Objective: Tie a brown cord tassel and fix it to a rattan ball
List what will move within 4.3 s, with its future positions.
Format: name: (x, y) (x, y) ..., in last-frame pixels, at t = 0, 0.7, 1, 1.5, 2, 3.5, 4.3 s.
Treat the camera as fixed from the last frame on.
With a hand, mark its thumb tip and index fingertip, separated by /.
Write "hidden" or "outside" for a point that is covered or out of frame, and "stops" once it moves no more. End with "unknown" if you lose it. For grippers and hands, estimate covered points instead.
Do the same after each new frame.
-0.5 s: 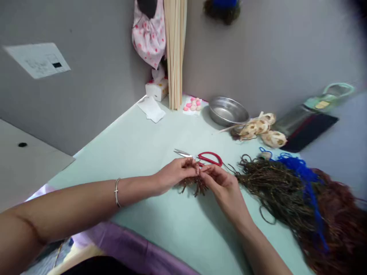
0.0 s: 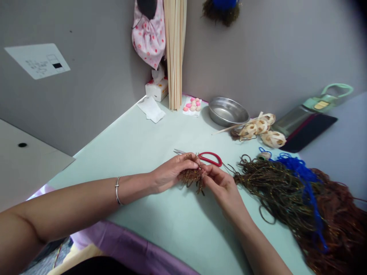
right hand: (199, 172)/(202, 178) (198, 172)/(202, 171) (213, 168)/(213, 175) (299, 128)/(320, 129) (292, 131)/(310, 131) (305, 139)/(324, 130) (302, 143)/(314, 136)

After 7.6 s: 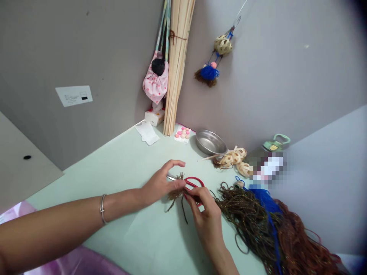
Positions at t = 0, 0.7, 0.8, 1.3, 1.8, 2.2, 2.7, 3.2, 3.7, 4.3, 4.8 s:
brown cord tassel bundle: (177, 191) (179, 180) (177, 172) (180, 177) (180, 196) (178, 206) (176, 200) (176, 204) stops
left hand: (187, 183)/(185, 168) (182, 173)/(178, 180) (177, 166)/(174, 173) (179, 171)/(177, 178) (188, 195)/(185, 194) (191, 200)/(185, 200) (189, 191)/(185, 194) (188, 194)/(184, 197) stops
right hand: (189, 196)/(187, 197) (192, 191)/(192, 198) (184, 201)/(188, 205) (210, 198)/(207, 198) (190, 195)/(188, 200) (192, 196)/(189, 198) (193, 191)/(191, 194) (187, 191)/(189, 208) (190, 190)/(190, 204) (189, 190)/(189, 204) (189, 189)/(188, 202)

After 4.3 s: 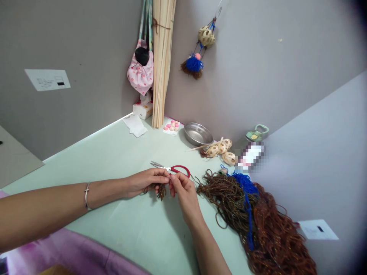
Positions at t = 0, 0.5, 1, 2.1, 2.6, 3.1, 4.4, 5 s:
brown cord tassel bundle: (159, 189) (158, 189) (159, 190) (159, 190) (159, 187) (161, 189) (159, 188) (159, 180)
left hand: (171, 181)/(168, 183) (171, 180)/(168, 183) (172, 181)/(169, 183) (171, 180)/(168, 183) (171, 175)/(168, 180) (170, 179)/(167, 180) (171, 178)/(166, 179) (168, 169)/(166, 172)
right hand: (171, 174)/(172, 187) (171, 173)/(171, 185) (170, 173)/(170, 184) (170, 173)/(170, 185) (171, 172)/(171, 183) (171, 172)/(171, 186) (168, 177)/(172, 173) (168, 177)/(169, 177)

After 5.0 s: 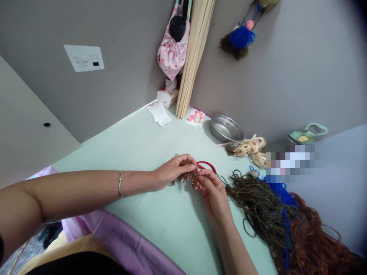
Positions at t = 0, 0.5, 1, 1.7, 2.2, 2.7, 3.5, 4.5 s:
brown cord tassel bundle: (189, 176) (189, 182) (187, 184) (188, 181) (188, 182) (186, 182) (187, 188) (188, 184)
left hand: (200, 167)/(195, 168) (202, 177)/(195, 176) (198, 177)/(195, 176) (202, 174)/(197, 176) (202, 172)/(196, 177) (202, 169)/(195, 177) (203, 177)/(196, 183) (200, 181)/(196, 179)
right hand: (198, 175)/(200, 174) (200, 174)/(198, 184) (197, 176)/(198, 175) (198, 177)/(202, 174) (202, 173)/(198, 178) (200, 181)/(191, 176) (200, 176)/(199, 177) (200, 177)/(201, 185)

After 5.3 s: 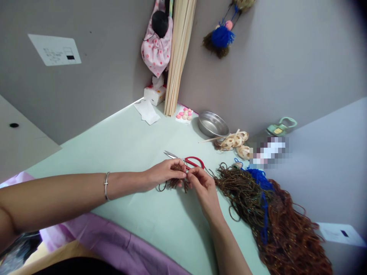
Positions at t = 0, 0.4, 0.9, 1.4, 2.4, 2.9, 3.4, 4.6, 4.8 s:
right hand: (188, 172)/(188, 178) (185, 175)/(187, 179) (190, 169)/(187, 182) (185, 174)/(187, 176) (197, 166)/(191, 167) (189, 174)/(189, 172) (195, 171)/(191, 171) (189, 173)/(187, 177) (188, 175)/(188, 179)

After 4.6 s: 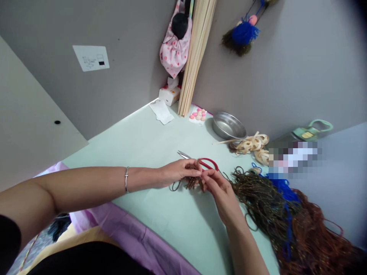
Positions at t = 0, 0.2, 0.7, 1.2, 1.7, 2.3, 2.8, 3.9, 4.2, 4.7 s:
left hand: (207, 173)/(201, 174) (206, 175)/(200, 174) (202, 167)/(198, 167) (204, 173)/(200, 174) (202, 173)/(199, 172) (205, 176)/(200, 176) (204, 173)/(200, 173) (207, 171)/(200, 172) (204, 170)/(198, 171) (204, 170)/(198, 170)
right hand: (204, 175)/(201, 178) (203, 176)/(202, 180) (197, 178)/(198, 181) (206, 173)/(203, 180) (200, 176)/(202, 180) (204, 175)/(202, 176) (199, 176)/(200, 181) (203, 174)/(205, 179) (220, 174)/(218, 176) (198, 179)/(199, 183)

